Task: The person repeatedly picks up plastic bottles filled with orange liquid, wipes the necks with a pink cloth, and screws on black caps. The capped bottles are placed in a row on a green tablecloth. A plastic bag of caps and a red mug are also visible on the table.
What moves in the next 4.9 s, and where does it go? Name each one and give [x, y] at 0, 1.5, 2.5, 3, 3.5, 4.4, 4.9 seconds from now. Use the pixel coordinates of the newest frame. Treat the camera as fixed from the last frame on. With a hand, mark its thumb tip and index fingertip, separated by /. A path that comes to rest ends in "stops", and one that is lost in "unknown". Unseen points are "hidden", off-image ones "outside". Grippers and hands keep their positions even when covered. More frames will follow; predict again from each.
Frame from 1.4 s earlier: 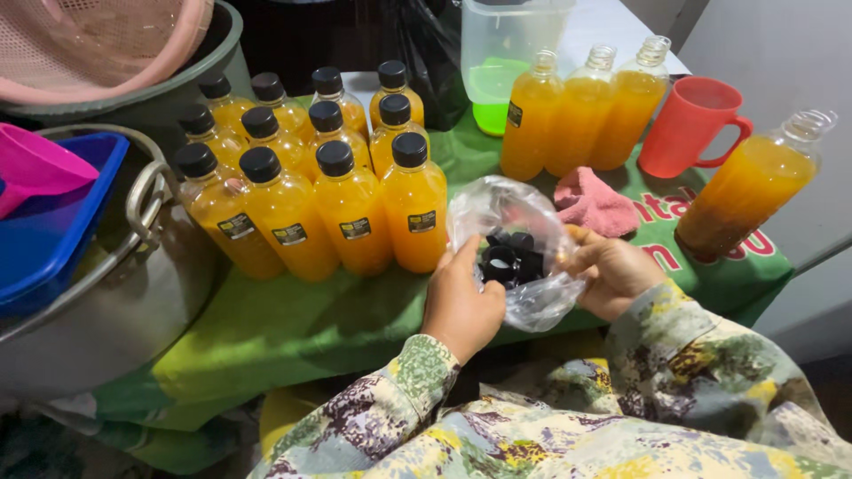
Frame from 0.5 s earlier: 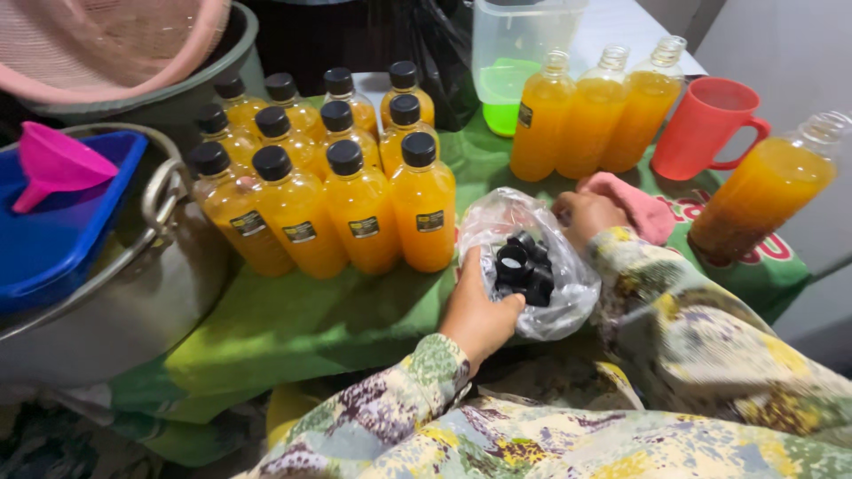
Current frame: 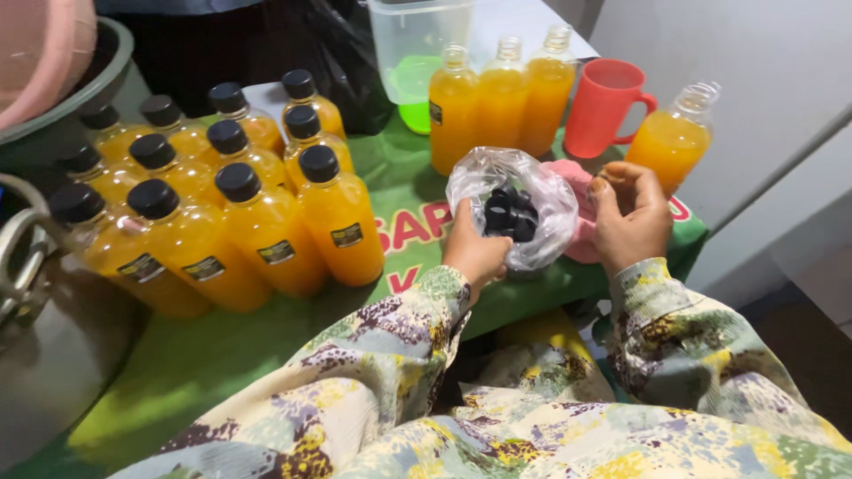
clear plastic bag of black caps: [511, 209] [590, 163] [539, 211] stops
pink cloth: [575, 206] [571, 192] [489, 228] stops
plastic bottle of orange drink: [670, 146] [670, 146] [670, 146] [672, 170] [572, 168] [430, 213] [432, 210]
left hand: [508, 244]/[485, 198] [538, 232]/[530, 176] [478, 271]/[477, 239] [477, 291]/[480, 267] [486, 260]/[465, 208] [458, 257]/[396, 197] [462, 242]/[401, 192]
right hand: [593, 179]/[606, 165] [583, 213]/[583, 183] [605, 181]/[672, 159] [638, 168]/[698, 150] [550, 181]/[584, 129] [461, 243]/[450, 185] [557, 216]/[548, 208]

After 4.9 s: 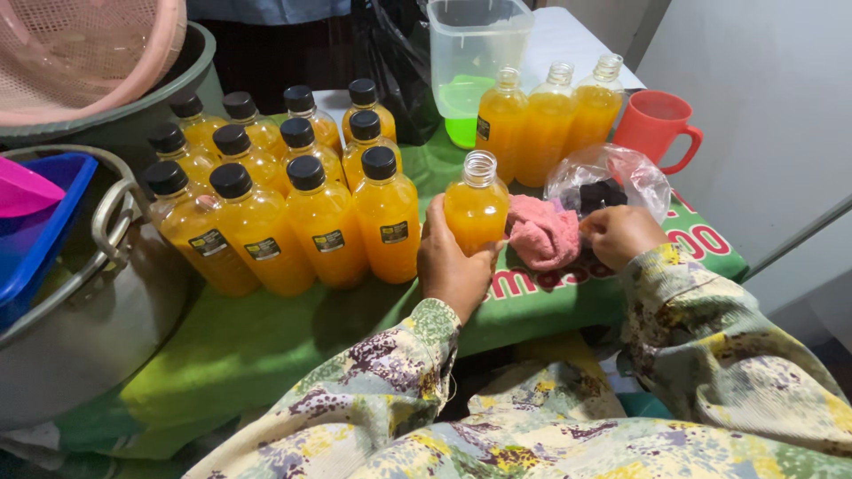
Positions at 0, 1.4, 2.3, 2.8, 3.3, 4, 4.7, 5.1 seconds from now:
pink cloth: [543, 233] [537, 239] [531, 313] [547, 291] [552, 300] [511, 251] stops
black bottle cap: hidden [512, 259] [515, 259] [514, 246] [505, 231] [493, 209] [479, 162] [475, 166]
left hand: [500, 244]/[446, 192] [504, 249]/[505, 245] [513, 244]/[524, 242] [518, 223]/[524, 222] [530, 250]/[547, 239] [466, 202]/[488, 205] [473, 180]/[466, 123] [459, 191]/[468, 134]
right hand: [591, 230]/[582, 222] [560, 240]/[560, 229] [527, 278]/[521, 253] [557, 245]/[536, 215] [553, 230]/[524, 222] [560, 190]/[557, 159] [487, 178]/[472, 142] [487, 178]/[474, 148]

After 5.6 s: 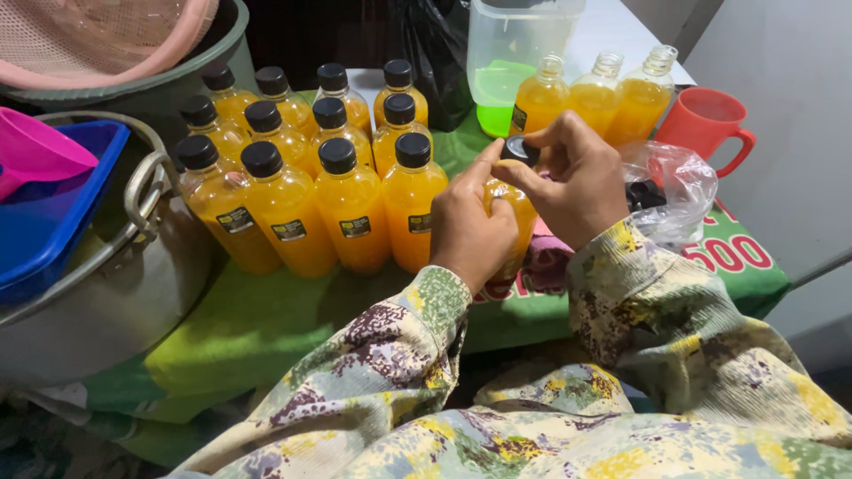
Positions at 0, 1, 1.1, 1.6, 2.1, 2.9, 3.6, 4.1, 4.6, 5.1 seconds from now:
plastic bottle of orange drink: [509, 213] [509, 220] [508, 220] [509, 224] [506, 225] [507, 216] [462, 165] [491, 181] [478, 176] [481, 175]
black bottle cap: [520, 150] [517, 157] [517, 155] [515, 162] [517, 159] [521, 161] [455, 104] [504, 128] [485, 121] [486, 121]
left hand: [495, 198]/[499, 138] [526, 215]/[508, 175] [524, 213]/[507, 170] [527, 214]/[511, 174] [523, 214]/[506, 163] [508, 287]/[470, 219] [497, 352]/[468, 270] [490, 355]/[467, 271] stops
right hand: [498, 169]/[538, 150] [526, 169]/[503, 146] [530, 168]/[503, 144] [530, 167]/[498, 148] [494, 180]/[536, 143] [511, 254]/[526, 193] [454, 187]/[494, 171] [466, 206]/[513, 182] [472, 222]/[507, 193] [475, 213]/[506, 170]

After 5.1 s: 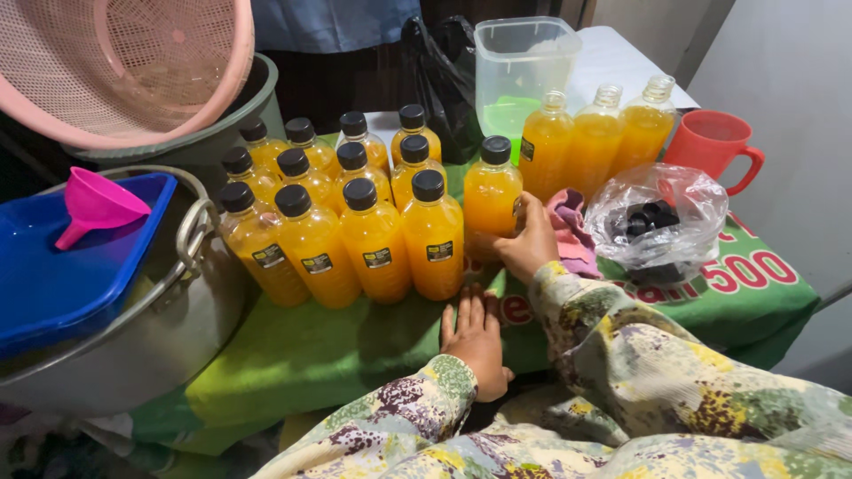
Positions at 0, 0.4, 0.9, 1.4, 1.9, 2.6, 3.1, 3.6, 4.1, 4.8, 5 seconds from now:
plastic bottle of orange drink: [493, 200] [494, 198] [474, 163] [467, 161] stops
plastic bottle of orange drink: [546, 149] [546, 149] [546, 149] [546, 149] [527, 147] [521, 156] [513, 260] [523, 267] [517, 260] [514, 257] [511, 256]
black bottle cap: [495, 149] [496, 149] [477, 118] [469, 114] stops
left hand: [508, 377]/[485, 297] [508, 378]/[485, 297] [510, 386]/[482, 323] [513, 387]/[486, 322] [511, 379]/[482, 291] [509, 379]/[483, 293] [514, 360]/[469, 283] [535, 287]/[482, 218] [532, 279]/[496, 230] [530, 287]/[485, 230] [511, 307]/[463, 278]
right hand: [488, 236]/[517, 194] [480, 247]/[511, 206] [459, 203]/[497, 180] [455, 206]/[495, 176] [526, 147]/[587, 115] [511, 157]/[563, 136] [525, 258]/[547, 212] [536, 272]/[541, 222] [534, 270]/[533, 213] [592, 246]/[593, 233] [641, 215]/[635, 207]

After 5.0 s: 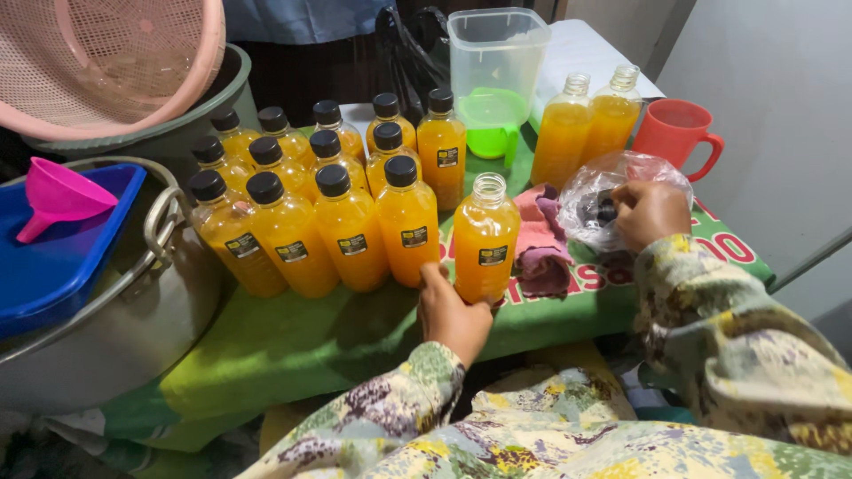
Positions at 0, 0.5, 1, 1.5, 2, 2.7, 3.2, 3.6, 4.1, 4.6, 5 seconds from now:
pink cloth: [539, 239] [539, 239] [539, 239] [555, 235] [554, 316] [545, 328] [551, 343] [580, 325] [523, 255] stops
black bottle cap: hidden hidden [559, 271] [551, 280] [546, 286] [554, 289] [559, 287] [562, 284] [526, 258] [522, 183] [501, 184]
left hand: [490, 294]/[443, 266] [574, 340]/[559, 329] [541, 263]/[562, 270] [534, 267]/[542, 267] [534, 270]/[542, 259] [542, 272]/[541, 267] [544, 280]/[565, 276] [541, 266]/[565, 272] [501, 249]/[536, 255] [477, 209]/[467, 200] [489, 169]/[485, 174]
right hand: [617, 201]/[611, 193] [605, 217]/[605, 209] [585, 262]/[575, 255] [588, 246]/[588, 245] [561, 307]/[545, 277] [585, 288]/[571, 278] [556, 293]/[539, 267] [581, 258]/[558, 242] [569, 248]/[551, 216] [526, 204]/[522, 164] [498, 201]/[489, 166]

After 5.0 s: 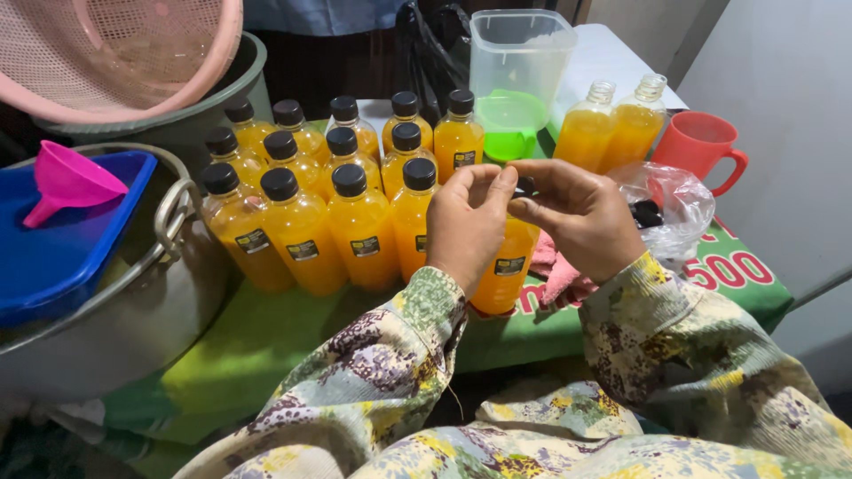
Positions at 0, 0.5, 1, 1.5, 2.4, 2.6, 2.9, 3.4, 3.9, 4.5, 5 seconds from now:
plastic bottle of orange drink: [507, 250] [507, 250] [504, 249] [504, 251] [506, 251] [502, 242] [486, 204] [469, 180] [461, 167] stops
black bottle cap: [522, 188] [517, 190] [514, 192] [514, 195] [515, 196] [511, 184] [490, 149] [471, 129] [464, 124] stops
left hand: [510, 171]/[505, 176] [507, 180]/[511, 180] [489, 224]/[485, 184] [519, 251]/[492, 196] [486, 353]/[459, 271] [486, 363]/[459, 281] [483, 374]/[470, 294] [485, 380]/[470, 295] [483, 382]/[467, 290] [577, 167]/[566, 176] [591, 94]/[562, 106]
right hand: [518, 205]/[510, 169] [514, 217]/[510, 181] [523, 219]/[526, 166] [517, 215]/[525, 183] [497, 295]/[516, 246] [493, 283]/[513, 237] [483, 245]/[506, 200] [470, 222]/[493, 177] [473, 243]/[501, 197] [587, 149]/[615, 132] [570, 151]/[612, 128]

